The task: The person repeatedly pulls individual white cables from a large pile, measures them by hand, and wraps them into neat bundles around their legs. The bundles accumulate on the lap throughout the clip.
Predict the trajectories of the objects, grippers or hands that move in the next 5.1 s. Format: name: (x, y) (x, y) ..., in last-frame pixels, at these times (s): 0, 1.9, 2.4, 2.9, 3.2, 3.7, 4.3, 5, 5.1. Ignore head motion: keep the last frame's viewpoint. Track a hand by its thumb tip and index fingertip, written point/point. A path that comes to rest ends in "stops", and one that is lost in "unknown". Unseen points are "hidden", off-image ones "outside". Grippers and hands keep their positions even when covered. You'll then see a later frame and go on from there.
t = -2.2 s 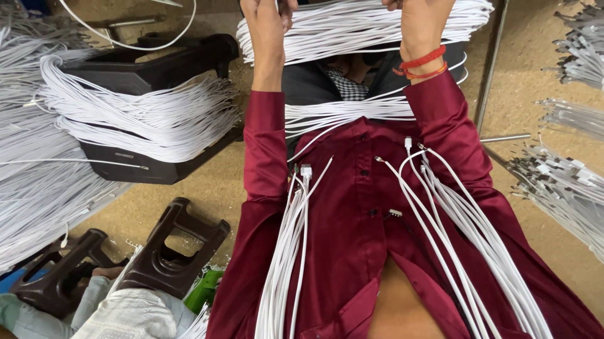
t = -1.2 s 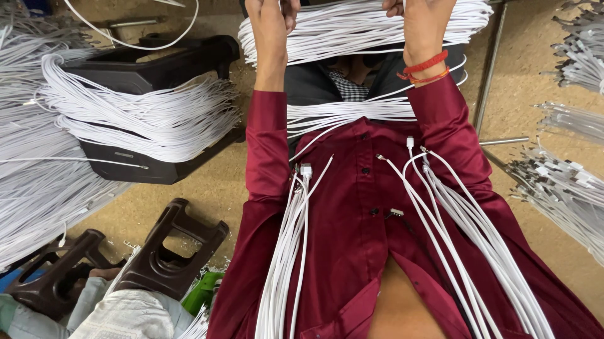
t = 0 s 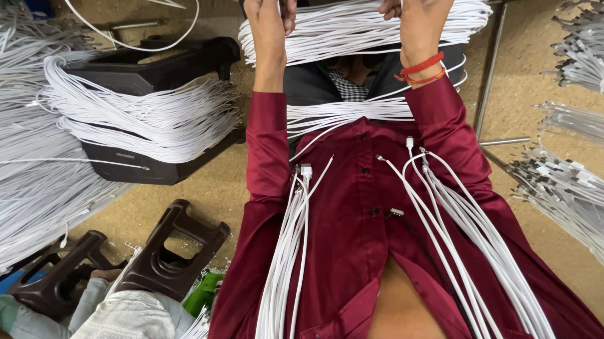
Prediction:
white charging cable: (373, 100) (368, 102) (369, 21) (368, 9) hidden hidden hidden hidden hidden
left hand: outside/(289, 6) (262, 12)/(276, 26) (49, 81)/(78, 68) (184, 105)/(200, 101) (231, 77)/(232, 70) (280, 69)/(288, 61) (272, 85)/(281, 79) (312, 121)/(324, 122) (317, 124)/(329, 124)

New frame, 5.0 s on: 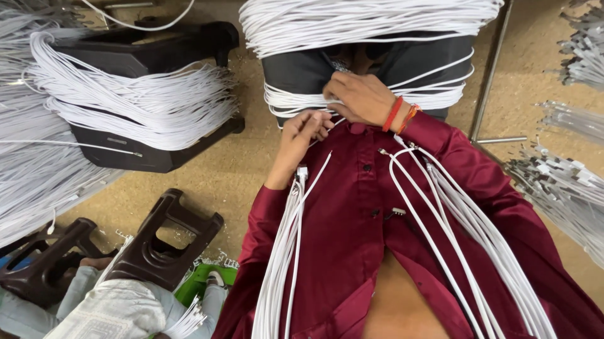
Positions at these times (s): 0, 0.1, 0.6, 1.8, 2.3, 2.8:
white charging cable: (338, 104) (335, 104) (337, 106) (348, 118) (351, 113) (363, 113)
left hand: (313, 113)/(325, 115) (319, 116)/(331, 116) (285, 108)/(302, 92) (109, 144)/(114, 129) (90, 134)/(88, 109) (257, 11)/outside
right hand: (331, 105)/(332, 96) (329, 105)/(329, 95) (340, 110)/(344, 99) (600, 82)/(562, 95) outside/(598, 79) (554, 47)/(550, 41)

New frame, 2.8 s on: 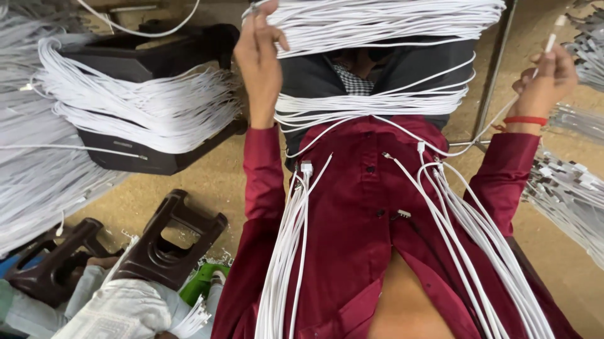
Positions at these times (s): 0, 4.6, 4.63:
left hand: (258, 16)/(274, 3) outside outside
right hand: (553, 51)/(549, 46) outside outside

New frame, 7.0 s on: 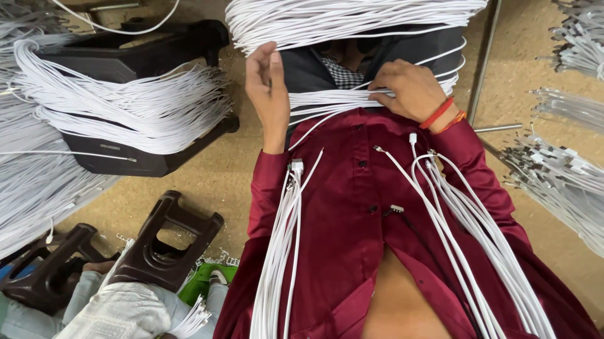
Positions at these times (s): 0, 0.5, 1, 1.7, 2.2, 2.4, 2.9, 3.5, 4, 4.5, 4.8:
white charging cable: (370, 91) (359, 75) (349, 78) (353, 92) (351, 93) (350, 94) (355, 42) (353, 32) (343, 33) stops
left hand: (275, 56)/(273, 46) (329, 93)/(344, 87) (253, 89)/(269, 75) (173, 113)/(185, 107) (141, 122)/(148, 112) (132, 121)/(135, 107) (216, 47)/(233, 35) outside outside outside outside
right hand: (372, 97)/(374, 92) (371, 76)/(378, 73) (395, 80)/(399, 77) (495, 77)/(493, 66) (537, 71)/(541, 59) (554, 68)/(551, 60) (538, 49)/(536, 40) outside (411, 17)/(393, 14) (396, 21)/(382, 9) outside/(391, 2)

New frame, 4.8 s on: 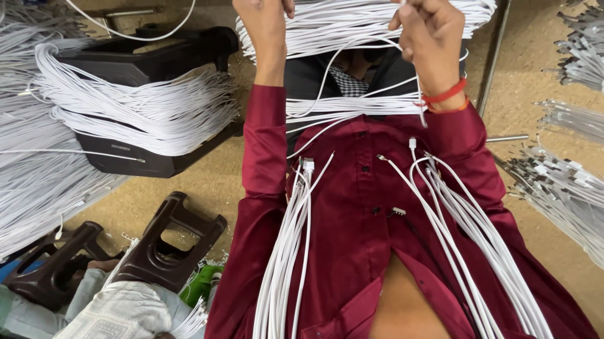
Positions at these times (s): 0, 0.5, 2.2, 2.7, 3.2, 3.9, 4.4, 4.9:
left hand: outside/(282, 3) outside/(286, 4) outside/(275, 9) outside/(285, 7) outside/(279, 4) outside/(275, 1) (106, 15)/(118, 3) (149, 44)/(141, 55)
right hand: (404, 8)/(397, 11) outside/(415, 2) unknown

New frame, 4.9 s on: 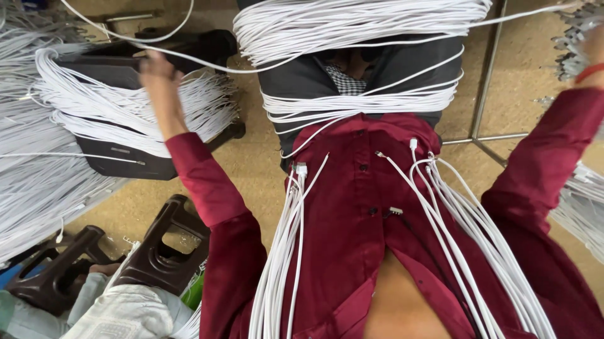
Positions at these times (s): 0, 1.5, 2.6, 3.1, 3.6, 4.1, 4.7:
left hand: (150, 49)/(142, 59) (208, 116)/(217, 114) (241, 49)/(245, 37) (268, 14)/(291, 14) outside/(294, 10) outside/(275, 9) outside/(281, 9)
right hand: (599, 21)/(582, 17) (471, 90)/(473, 90) (549, 59)/(543, 51) (490, 11)/(484, 8) (408, 27)/(401, 27) (402, 23)/(394, 24) outside

